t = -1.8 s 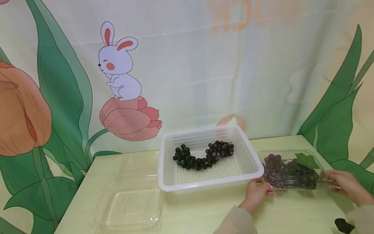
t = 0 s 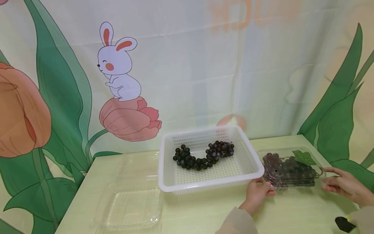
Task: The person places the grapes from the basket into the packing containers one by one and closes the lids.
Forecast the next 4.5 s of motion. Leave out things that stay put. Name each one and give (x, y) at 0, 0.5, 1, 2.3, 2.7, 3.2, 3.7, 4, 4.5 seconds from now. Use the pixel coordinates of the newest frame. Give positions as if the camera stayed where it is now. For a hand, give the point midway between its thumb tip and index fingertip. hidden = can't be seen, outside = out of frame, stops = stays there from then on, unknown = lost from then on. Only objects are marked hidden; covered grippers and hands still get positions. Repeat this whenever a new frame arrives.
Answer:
left hand: (254, 174) (254, 173) (256, 180) (234, 184) (222, 178) (207, 161) (192, 149) (188, 144) (186, 139)
right hand: (302, 168) (303, 167) (304, 155) (257, 144) (246, 143) (242, 143) stops

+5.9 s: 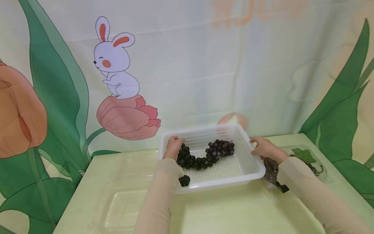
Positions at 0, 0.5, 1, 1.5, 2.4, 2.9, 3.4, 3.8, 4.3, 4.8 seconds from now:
long bunch of black grapes: (190, 161) (190, 161) (190, 161) (190, 161) (194, 162) (195, 162) (198, 163) (199, 163) (201, 163) (203, 161)
left hand: (178, 136) (178, 137) (180, 140) (179, 142) (184, 145) (184, 144) (189, 147) (192, 148) (194, 148) (195, 147)

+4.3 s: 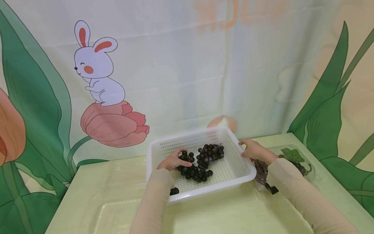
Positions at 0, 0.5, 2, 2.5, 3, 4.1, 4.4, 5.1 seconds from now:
long bunch of black grapes: (191, 168) (192, 167) (194, 153) (191, 148) (182, 147) (162, 156) (154, 160) (130, 179)
left hand: (185, 152) (186, 151) (187, 138) (184, 133) (175, 131) (155, 136) (147, 139) (127, 154)

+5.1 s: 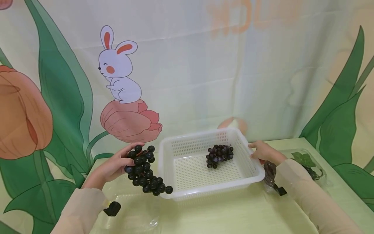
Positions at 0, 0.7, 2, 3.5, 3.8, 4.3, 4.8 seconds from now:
long bunch of black grapes: (144, 172) (123, 210) (121, 210) stops
left hand: (141, 149) (122, 163) (121, 178) (121, 187) (123, 187) (121, 186) (119, 185)

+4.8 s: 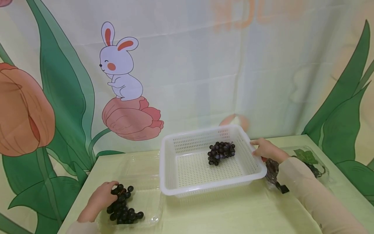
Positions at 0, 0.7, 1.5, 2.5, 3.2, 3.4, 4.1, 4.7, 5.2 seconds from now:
long bunch of black grapes: (122, 207) (126, 197) stops
left hand: (121, 182) (124, 168) (139, 160) (166, 148) (176, 137) (178, 134) (183, 127) (190, 128) (195, 135)

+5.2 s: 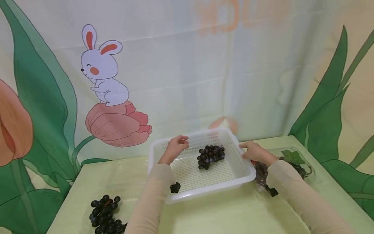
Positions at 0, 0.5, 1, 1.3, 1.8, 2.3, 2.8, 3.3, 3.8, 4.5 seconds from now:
left hand: (185, 138) (191, 142) (194, 143) (197, 141) (198, 145) (201, 148) (203, 150) (204, 149) (204, 149) (205, 146)

